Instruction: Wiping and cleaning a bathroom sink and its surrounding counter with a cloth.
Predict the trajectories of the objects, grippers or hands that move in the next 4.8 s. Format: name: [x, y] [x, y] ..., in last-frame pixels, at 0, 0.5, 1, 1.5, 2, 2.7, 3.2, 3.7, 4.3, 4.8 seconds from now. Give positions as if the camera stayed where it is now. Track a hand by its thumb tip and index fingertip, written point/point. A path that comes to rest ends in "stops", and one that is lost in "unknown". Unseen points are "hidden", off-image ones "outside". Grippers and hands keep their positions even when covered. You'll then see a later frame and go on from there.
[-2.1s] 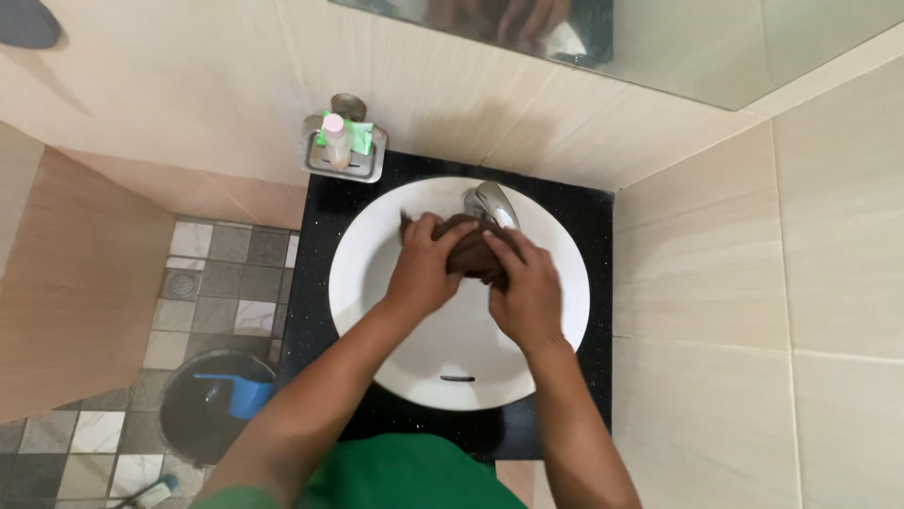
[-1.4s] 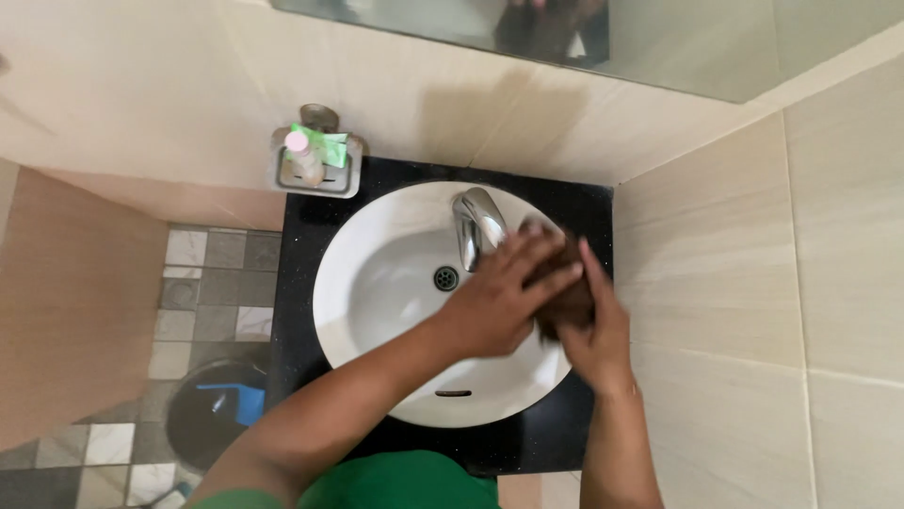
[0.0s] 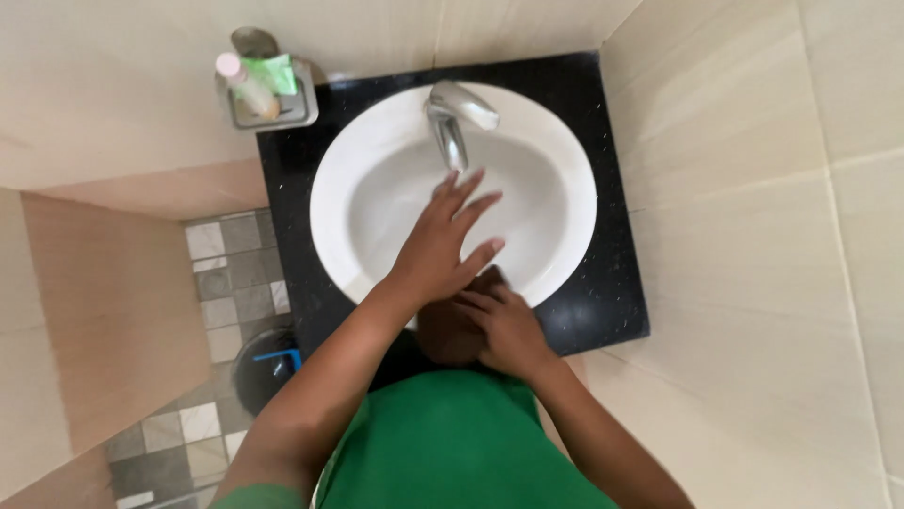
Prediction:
brown cloth: [452, 325] [407, 191] [453, 209] [450, 191] [396, 235] [412, 254] [399, 303] [461, 195] [465, 313] [493, 226]
left hand: [495, 249]/[497, 198] [381, 272]/[365, 213] [386, 258]/[363, 211] [384, 269]/[336, 200] [390, 272]/[348, 203] [389, 271]/[352, 207] [373, 246]/[346, 199] [389, 251]/[357, 199] [357, 269]/[342, 213] [382, 321]/[349, 266]
right hand: [479, 349]/[458, 312] [431, 210]/[423, 176] [464, 233]/[459, 207] [467, 195]/[458, 168] [413, 258]/[391, 236] [415, 281]/[414, 259] [435, 293]/[412, 269] [439, 235]/[440, 208] [518, 308]/[512, 309] [447, 246]/[482, 212]

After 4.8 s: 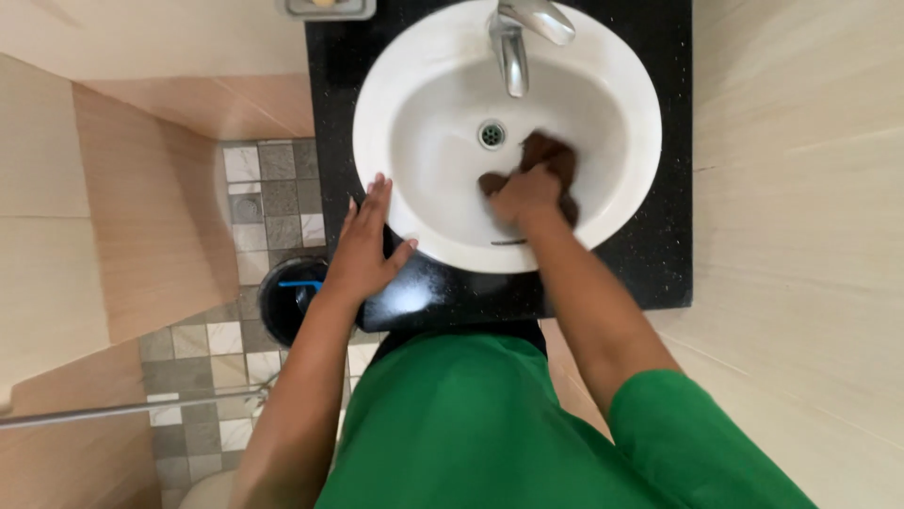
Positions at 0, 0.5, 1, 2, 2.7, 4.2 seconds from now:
brown cloth: [538, 173] [379, 278] [370, 254] [419, 223] [476, 130] [431, 217]
left hand: [414, 247]/[389, 184] [393, 285]/[355, 210] [325, 250]/[338, 214] [401, 271]/[382, 242] [475, 164]/[466, 107] [420, 237]/[412, 214]
right hand: [487, 187]/[527, 158] [376, 272]/[349, 260] [409, 243]/[380, 206] [436, 224]/[446, 142] [513, 151]/[493, 127] [457, 237]/[440, 201]

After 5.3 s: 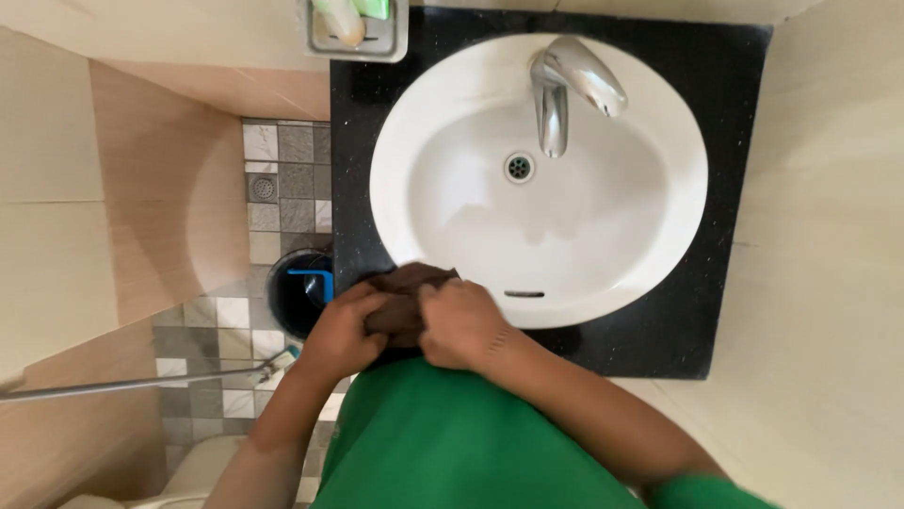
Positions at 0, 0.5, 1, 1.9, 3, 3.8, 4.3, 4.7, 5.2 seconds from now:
brown cloth: [403, 300] [305, 311] [489, 202] [306, 364] [566, 267] [369, 344] [385, 322] [391, 302] [391, 349]
left hand: [385, 335]/[398, 301] [286, 344]/[296, 290] [469, 227]/[484, 198] [286, 393]/[295, 344] [556, 291]/[553, 255] [362, 381]/[357, 338] [310, 328]/[293, 276] [378, 328]/[316, 290] [357, 352]/[345, 322]
right hand: [421, 331]/[422, 304] [368, 329]/[316, 290] [503, 234]/[494, 197] [344, 378]/[306, 351] [572, 294]/[574, 260] [392, 361]/[377, 336] [443, 342]/[447, 284] [435, 292]/[461, 250] [404, 350]/[413, 305]

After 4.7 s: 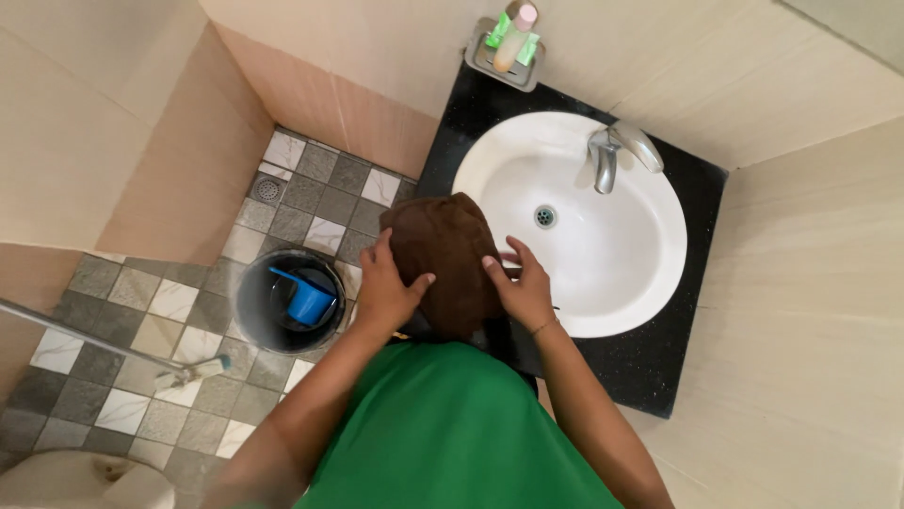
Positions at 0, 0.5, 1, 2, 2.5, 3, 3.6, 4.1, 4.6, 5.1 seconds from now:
brown cloth: [444, 262] [447, 288] [480, 216] [478, 291] [484, 298] [484, 319] [466, 276] [463, 280] [465, 266] [454, 229]
left hand: [429, 277]/[387, 231] [443, 264]/[401, 265] [448, 244]/[415, 177] [457, 316]/[466, 310] [450, 311]/[468, 296] [445, 315]/[464, 285] [461, 326]/[455, 267] [453, 323]/[459, 269] [446, 302]/[462, 260] [432, 257]/[444, 215]
right hand: [485, 262]/[507, 242] [465, 286]/[471, 262] [521, 265]/[560, 204] [509, 339]/[510, 324] [504, 335]/[521, 306] [525, 319]/[521, 285] [462, 305]/[466, 265] [460, 328]/[467, 265] [455, 306]/[466, 259] [438, 258]/[448, 215]

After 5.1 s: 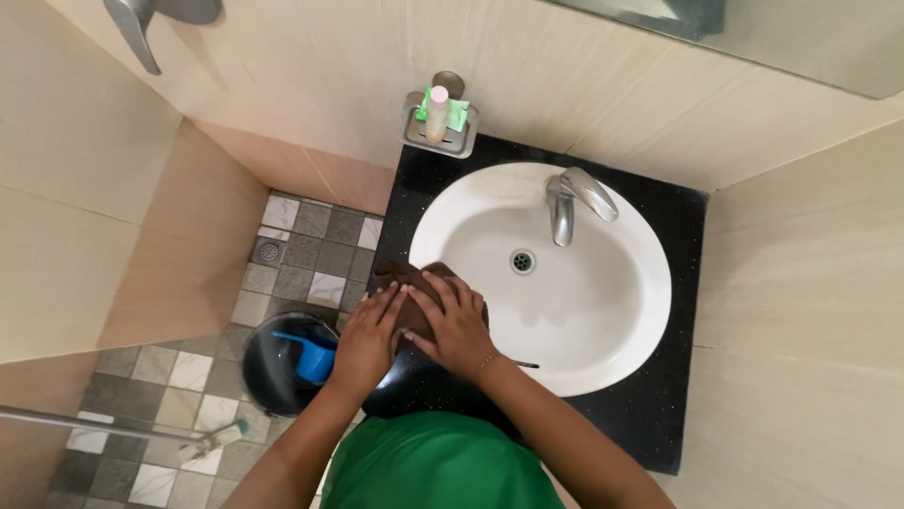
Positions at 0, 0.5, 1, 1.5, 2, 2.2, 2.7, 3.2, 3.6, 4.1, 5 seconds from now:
brown cloth: [420, 298] [449, 177] [496, 158] [418, 268] [426, 340] [432, 350] [553, 308] [556, 286] [489, 298] [566, 299] [577, 310]
left hand: [403, 328]/[407, 285] [435, 196]/[430, 161] [474, 182]/[472, 153] [404, 317]/[405, 282] [411, 384]/[419, 350] [416, 389]/[426, 359] [428, 354]/[443, 319] [457, 308]/[450, 265] [471, 313]/[457, 258] [475, 327]/[465, 268] [466, 318]/[460, 266]
right hand: [406, 333]/[409, 288] [440, 201]/[439, 159] [490, 183]/[496, 143] [426, 307]/[422, 275] [435, 379]/[437, 344] [445, 388]/[449, 351] [558, 319]/[581, 305] [518, 298]/[543, 257] [468, 303]/[485, 269] [557, 303]/[561, 272] [557, 325]/[568, 295]

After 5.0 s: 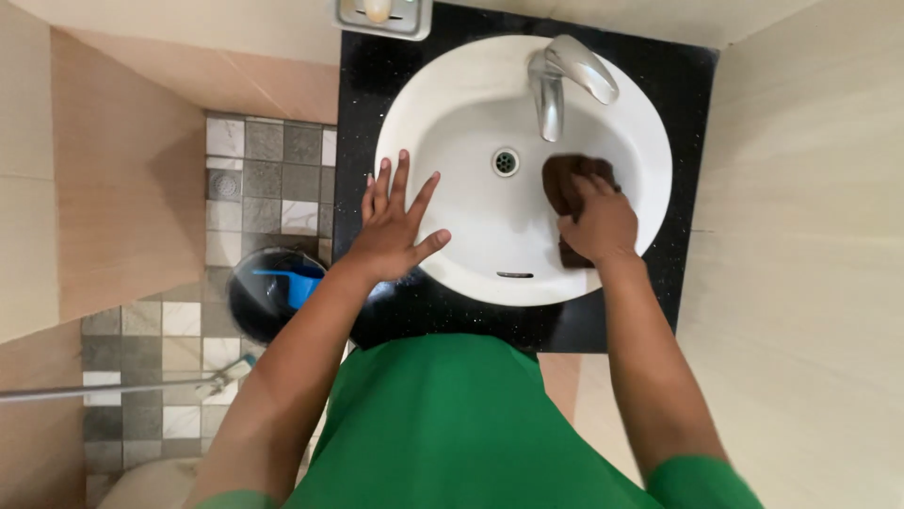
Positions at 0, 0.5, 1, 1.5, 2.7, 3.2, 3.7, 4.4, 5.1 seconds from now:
brown cloth: [578, 202] [482, 265] [540, 151] [554, 216] [470, 155] [561, 171] [563, 250] [507, 229] [360, 375]
left hand: [452, 235]/[437, 176] [450, 229]/[435, 175] [448, 236]/[436, 181] [450, 237]/[430, 175] [455, 234]/[437, 171] [449, 238]/[430, 177] [448, 239]/[429, 177] [446, 235]/[430, 181] [411, 204]/[416, 173]
right hand: [557, 223]/[567, 187] [456, 253]/[475, 241] [537, 188]/[521, 154] [536, 225]/[546, 194] [457, 147]/[496, 141] [549, 190]/[522, 186] [553, 250]/[545, 233] [494, 243]/[492, 209] [374, 366]/[348, 334]

